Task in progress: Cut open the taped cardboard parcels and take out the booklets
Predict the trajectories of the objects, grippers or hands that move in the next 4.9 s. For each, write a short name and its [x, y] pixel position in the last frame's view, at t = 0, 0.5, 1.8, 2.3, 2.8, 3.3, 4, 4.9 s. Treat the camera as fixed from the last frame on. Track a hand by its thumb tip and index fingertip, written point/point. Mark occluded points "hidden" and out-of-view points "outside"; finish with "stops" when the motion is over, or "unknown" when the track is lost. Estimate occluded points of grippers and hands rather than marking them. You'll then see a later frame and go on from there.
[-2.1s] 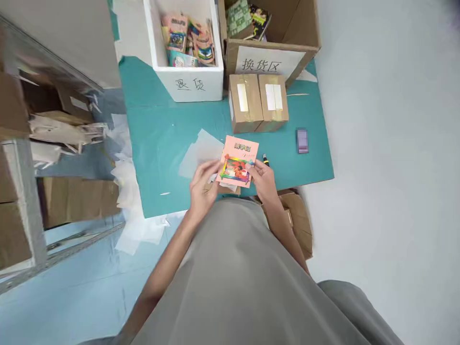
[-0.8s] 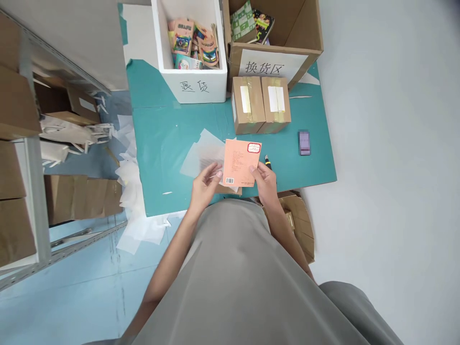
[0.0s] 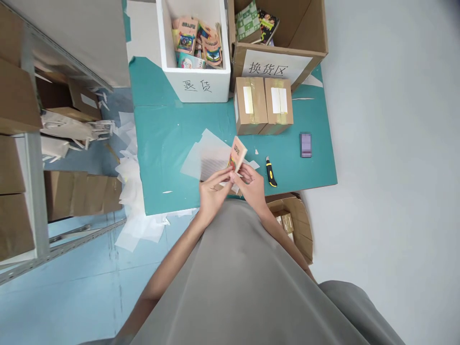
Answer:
pink booklet: [237, 155] [241, 164] [234, 174] [227, 164] [193, 47] stops
white foam wrapping sheet: [208, 157] [208, 157] [208, 157] [208, 157] [208, 157] [224, 167] [229, 164] [70, 150]
small cardboard parcel: [227, 187] [227, 187] [227, 187] [227, 187] [227, 187] [227, 187] [227, 187] [211, 170]
left hand: [236, 180]/[235, 173] [227, 174]/[230, 169] [220, 172]/[221, 174] [216, 157]/[213, 159] [176, 91]/[166, 78] [205, 169]/[206, 159] [226, 165]/[221, 151] [95, 157]/[74, 146]
right hand: [233, 173]/[233, 165] [247, 167]/[244, 166] [244, 172]/[238, 174] [232, 161]/[232, 150] [221, 101]/[226, 88] [243, 169]/[243, 161] [228, 168]/[228, 160] [235, 164]/[236, 161]

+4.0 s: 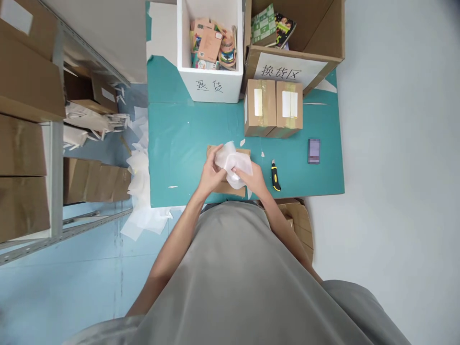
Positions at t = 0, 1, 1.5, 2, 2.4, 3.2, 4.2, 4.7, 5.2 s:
white foam wrapping sheet: [234, 165] [88, 141] hidden hidden hidden hidden hidden hidden hidden
small cardboard parcel: [229, 176] [213, 169] [219, 169] [224, 172] [234, 176] [233, 167] [234, 168] [229, 168] [243, 167]
left hand: [231, 166]/[228, 152] [110, 148]/[92, 138] [212, 173]/[214, 159] [208, 175]/[211, 161] [213, 178]/[216, 165] [216, 180]/[214, 178] [218, 174]/[221, 180] [211, 172]/[220, 175] [223, 185]/[214, 186]
right hand: [233, 168]/[234, 161] [240, 166]/[241, 162] [241, 176]/[243, 166] [238, 175]/[240, 165] [259, 181]/[262, 170] [251, 178]/[249, 172] [252, 173]/[248, 178] [250, 175]/[245, 178] [266, 171]/[264, 173]

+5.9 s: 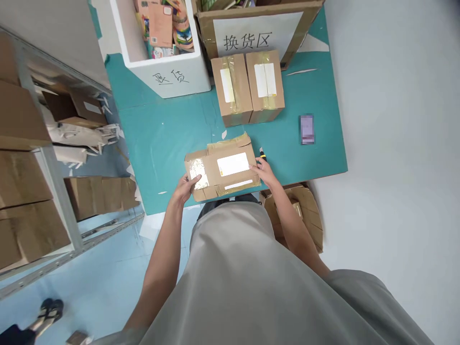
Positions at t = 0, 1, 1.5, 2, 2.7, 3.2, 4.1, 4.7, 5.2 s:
small cardboard parcel: [223, 168] [262, 279] outside outside outside hidden hidden hidden hidden
taped cardboard parcel: [231, 89] [231, 89] [231, 89] [231, 89] [231, 89] [231, 89] [233, 90] [230, 121] [230, 157]
left hand: [201, 177]/[197, 172] [241, 257]/[244, 249] [226, 320]/[229, 312] outside/[223, 341] [241, 332]/[240, 326] [244, 264]/[242, 257] [211, 179]/[210, 181] [190, 164]/[192, 162] [202, 184]/[200, 161]
right hand: [249, 166]/[251, 163] [234, 292]/[236, 281] outside/[224, 342] outside [247, 340]/[246, 333] [265, 278]/[265, 267] [222, 111]/[240, 101] [225, 151]/[236, 130] unknown

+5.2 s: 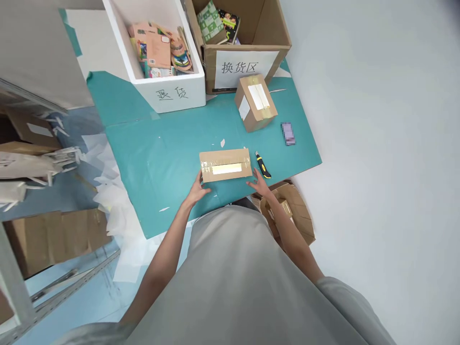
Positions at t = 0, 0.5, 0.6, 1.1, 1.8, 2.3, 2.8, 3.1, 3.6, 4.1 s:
taped cardboard parcel: [226, 165] [221, 167] [219, 166] [215, 172] [220, 175] [222, 178] [221, 172] [218, 171] [218, 174] [218, 175]
left hand: [212, 190]/[205, 169] [208, 182]/[207, 180] [207, 181]/[206, 180] [207, 190]/[204, 184] [206, 180]/[203, 182] [208, 194]/[203, 187] [217, 191]/[212, 184] [205, 178]/[204, 180] [208, 196]/[206, 190] [200, 183]/[201, 185]

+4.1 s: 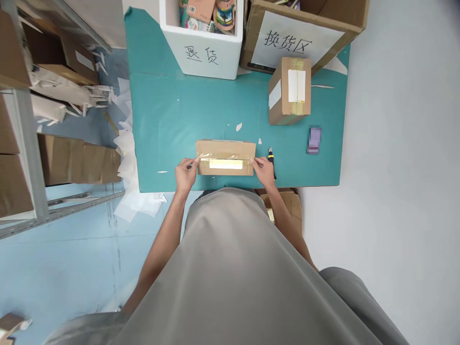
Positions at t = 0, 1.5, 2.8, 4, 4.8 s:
taped cardboard parcel: [226, 158] [245, 161] [203, 158] [230, 158] [232, 142]
left hand: [198, 160]/[200, 163] [256, 186]/[258, 166] unknown
right hand: [251, 160]/[249, 164] [273, 162]/[267, 165] [191, 170]/[190, 167] unknown

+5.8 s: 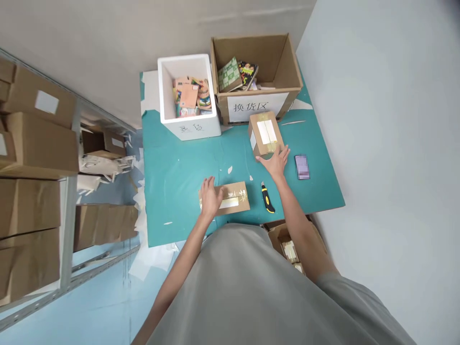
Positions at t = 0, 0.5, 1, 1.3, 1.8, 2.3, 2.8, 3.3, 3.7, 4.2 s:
taped cardboard parcel: [226, 199] [224, 199] [225, 199] [226, 199] [214, 208] [209, 209] [209, 209] [209, 209] [214, 207] [216, 207]
taped cardboard parcel: [265, 135] [245, 138] [237, 132] stops
yellow and black utility knife: [267, 198] [266, 199] [265, 199] [254, 203] [232, 215] [186, 217] [183, 218] [193, 218] [244, 207] [252, 205]
left hand: [222, 189]/[216, 177] [233, 191]/[230, 180] [212, 204]/[194, 196] [213, 206]/[201, 196] [197, 215]/[188, 202] [194, 218]/[195, 205] stops
right hand: [258, 159]/[277, 147] [237, 158]/[258, 145] [263, 193]/[272, 188] [258, 193]/[258, 195] [243, 199]/[243, 203] [204, 212]/[210, 207] [199, 214]/[205, 209] [205, 209]/[211, 209] [245, 203]/[250, 202] [248, 204]/[246, 202]

